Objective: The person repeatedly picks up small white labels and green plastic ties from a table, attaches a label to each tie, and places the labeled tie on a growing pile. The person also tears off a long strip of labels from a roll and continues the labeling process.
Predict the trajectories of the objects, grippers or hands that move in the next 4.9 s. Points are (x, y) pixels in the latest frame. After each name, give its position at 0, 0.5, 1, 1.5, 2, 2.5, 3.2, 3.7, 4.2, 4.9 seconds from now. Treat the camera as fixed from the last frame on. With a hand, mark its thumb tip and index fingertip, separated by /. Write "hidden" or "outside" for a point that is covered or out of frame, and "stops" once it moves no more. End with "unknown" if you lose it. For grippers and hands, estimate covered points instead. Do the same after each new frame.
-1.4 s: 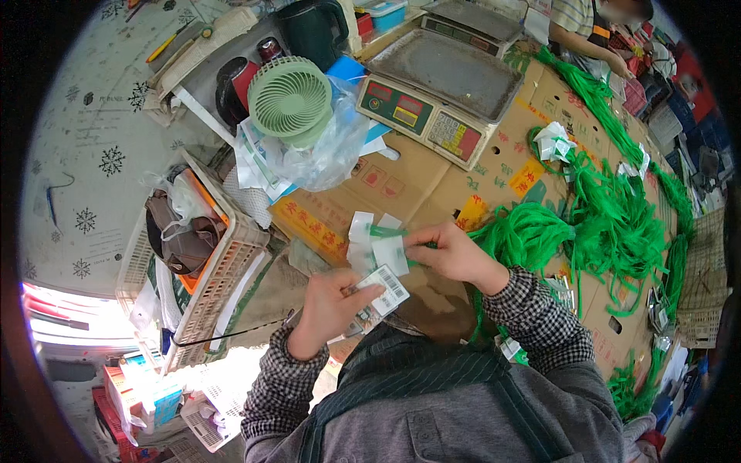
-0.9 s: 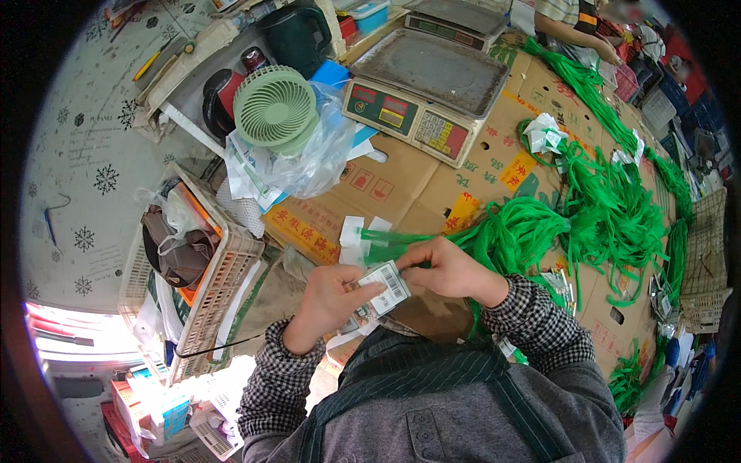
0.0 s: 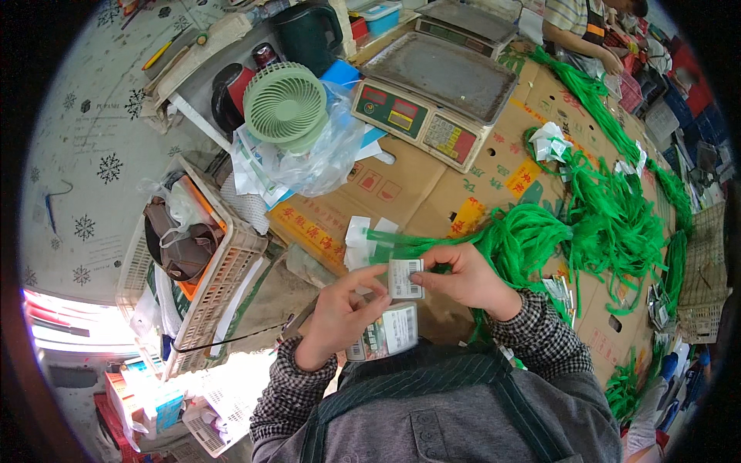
strip of barcode labels: (386, 332) (404, 332) (393, 349) (369, 337) (377, 342) (367, 330) (367, 318) (369, 321) (313, 315) (401, 343)
green tie with white tag: hidden hidden (367, 277) (367, 277) (373, 287) (373, 290) (394, 297) (379, 295) (412, 271) (396, 290)
left hand: (385, 300)/(387, 276) (400, 296)/(400, 288) (392, 340)/(392, 322) (373, 326)/(370, 330) (374, 334)/(379, 321) (366, 323)/(360, 326) (372, 313)/(368, 306) (373, 310)/(366, 309) (300, 306)/(309, 311) (389, 306)/(390, 305)
right hand: (417, 280)/(415, 275) (410, 286)/(408, 280) (456, 331)/(454, 314) (384, 301)/(388, 296) (384, 283)/(387, 276) (386, 292)/(388, 287) (404, 304)/(394, 297) (387, 310)/(381, 304) (421, 271)/(419, 268) (406, 295)/(402, 286)

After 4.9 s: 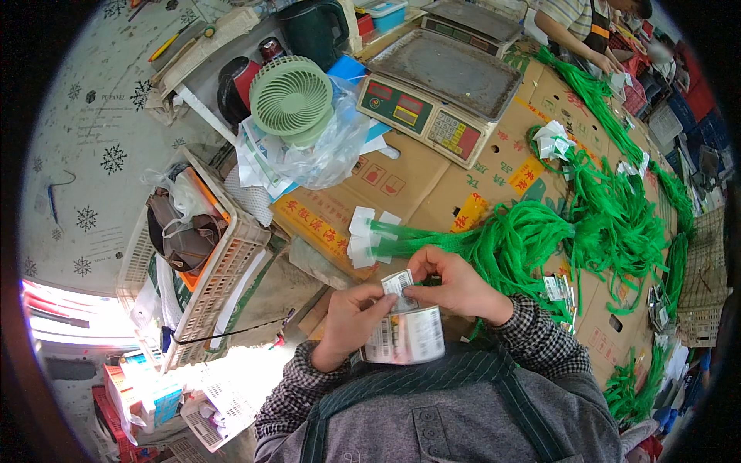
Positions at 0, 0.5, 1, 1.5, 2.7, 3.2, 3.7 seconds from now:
strip of barcode labels: (403, 336) (398, 351) (377, 334) (383, 341) (375, 293) (372, 294) (316, 321)
green tie with white tag: (398, 282) (494, 309) hidden hidden hidden hidden hidden
green tie with white tag: hidden hidden hidden (365, 257) (391, 264) (390, 270) (404, 258)
left hand: (391, 298)/(392, 298) (389, 345)/(388, 338) (377, 321)/(378, 315) (378, 341)/(374, 331) (372, 287)/(361, 291) (371, 283)/(356, 290) (318, 281)/(327, 299)
right hand: (408, 287)/(405, 279) (476, 286)/(485, 292) (389, 324)/(390, 318) (376, 252)/(378, 244) (405, 271)/(393, 265) (403, 277)/(395, 270) (416, 261)/(415, 256)

